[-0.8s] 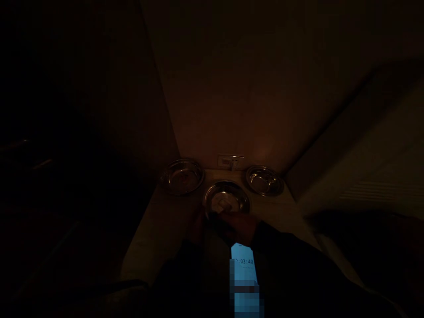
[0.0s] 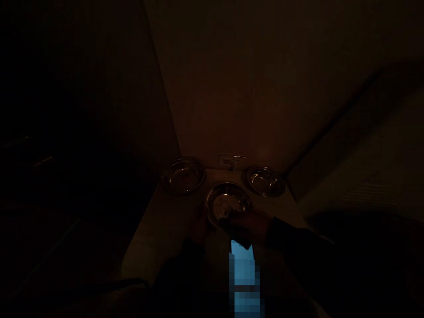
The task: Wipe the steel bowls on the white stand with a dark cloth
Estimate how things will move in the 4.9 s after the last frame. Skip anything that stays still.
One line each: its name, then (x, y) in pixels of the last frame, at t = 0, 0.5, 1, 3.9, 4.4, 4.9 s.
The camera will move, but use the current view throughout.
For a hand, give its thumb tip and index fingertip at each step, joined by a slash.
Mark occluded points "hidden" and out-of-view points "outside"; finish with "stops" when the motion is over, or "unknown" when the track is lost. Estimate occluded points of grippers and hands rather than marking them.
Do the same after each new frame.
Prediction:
dark cloth: (235, 229) (223, 203) (224, 213) (221, 223) (230, 221) (241, 216)
right hand: (233, 233)/(226, 227) (221, 201)/(218, 195) (225, 218)/(217, 215) (220, 232)/(211, 228) (234, 231)/(224, 221) (234, 232)/(226, 221)

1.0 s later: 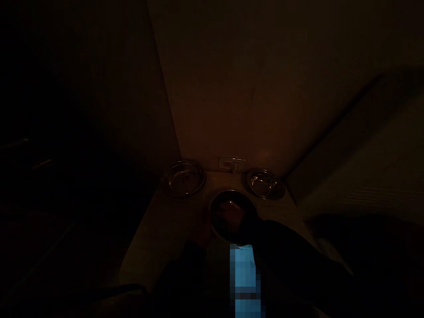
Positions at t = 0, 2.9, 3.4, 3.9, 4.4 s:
steel bowl: (233, 216) hidden (228, 206) (230, 208) (227, 205)
dark cloth: (224, 216) (221, 227) (230, 225) (242, 219) (220, 222)
right hand: (225, 221)/(217, 218) (221, 235)/(212, 231) (234, 235)/(225, 224) (234, 235)/(226, 224) (219, 221)/(212, 211)

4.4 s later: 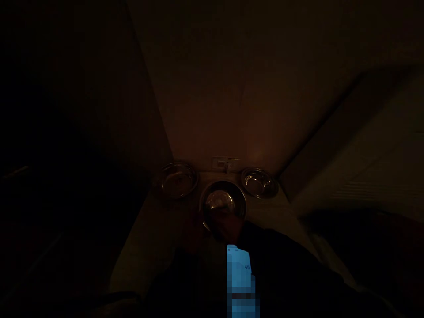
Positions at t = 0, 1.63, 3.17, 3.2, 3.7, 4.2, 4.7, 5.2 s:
dark cloth: (216, 224) (225, 204) (226, 223) (232, 215) (238, 213) (225, 225) (213, 223) (222, 202)
right hand: (215, 223)/(207, 214) (225, 207)/(219, 204) (227, 234)/(218, 222) (228, 234)/(219, 222) (231, 231)/(222, 220) (231, 231)/(221, 219) (210, 220)/(201, 213) (221, 204)/(215, 194)

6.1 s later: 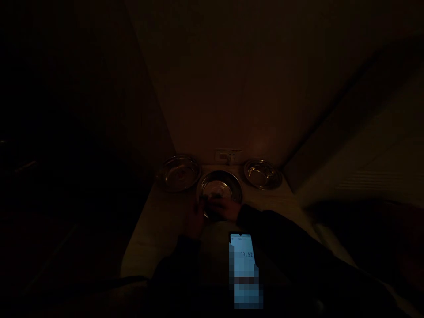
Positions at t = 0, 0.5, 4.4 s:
steel bowl: (219, 195) (219, 195) (225, 204)
dark cloth: (213, 208) (224, 218) (215, 208)
left hand: (202, 199)/(202, 193) (202, 199)/(202, 194) (206, 204)/(207, 202)
right hand: (210, 209)/(203, 204) (226, 224)/(214, 211) (220, 212)/(215, 211)

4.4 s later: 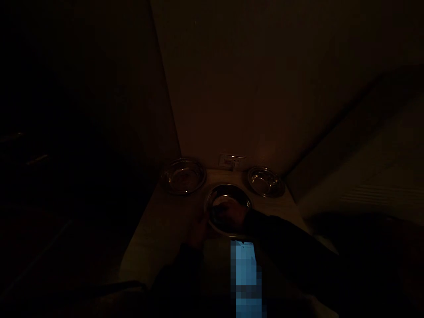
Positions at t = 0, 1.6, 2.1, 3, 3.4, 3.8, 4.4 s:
steel bowl: (229, 209) (229, 205) (231, 208) (222, 203) (220, 211) (219, 211) (221, 205)
dark cloth: (218, 213) (219, 227) (221, 220) (238, 202) (246, 194) (256, 206) (258, 207)
left hand: (210, 209)/(211, 206) (208, 208)/(210, 208) (211, 209)/(213, 206) (203, 209)/(204, 207) (200, 212)/(203, 214) (200, 218)/(190, 208) (220, 229)/(225, 221)
right hand: (223, 218)/(218, 216) (219, 230)/(208, 220) (225, 226)/(214, 219) unknown

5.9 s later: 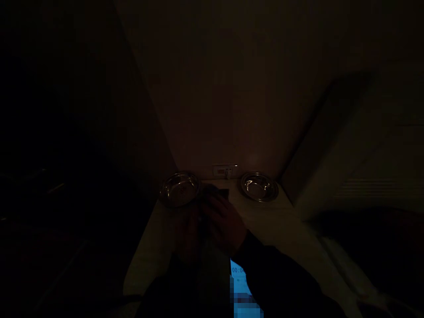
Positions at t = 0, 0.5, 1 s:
right hand: (210, 220)/(202, 203) (206, 225)/(199, 209) (209, 210)/(203, 196)

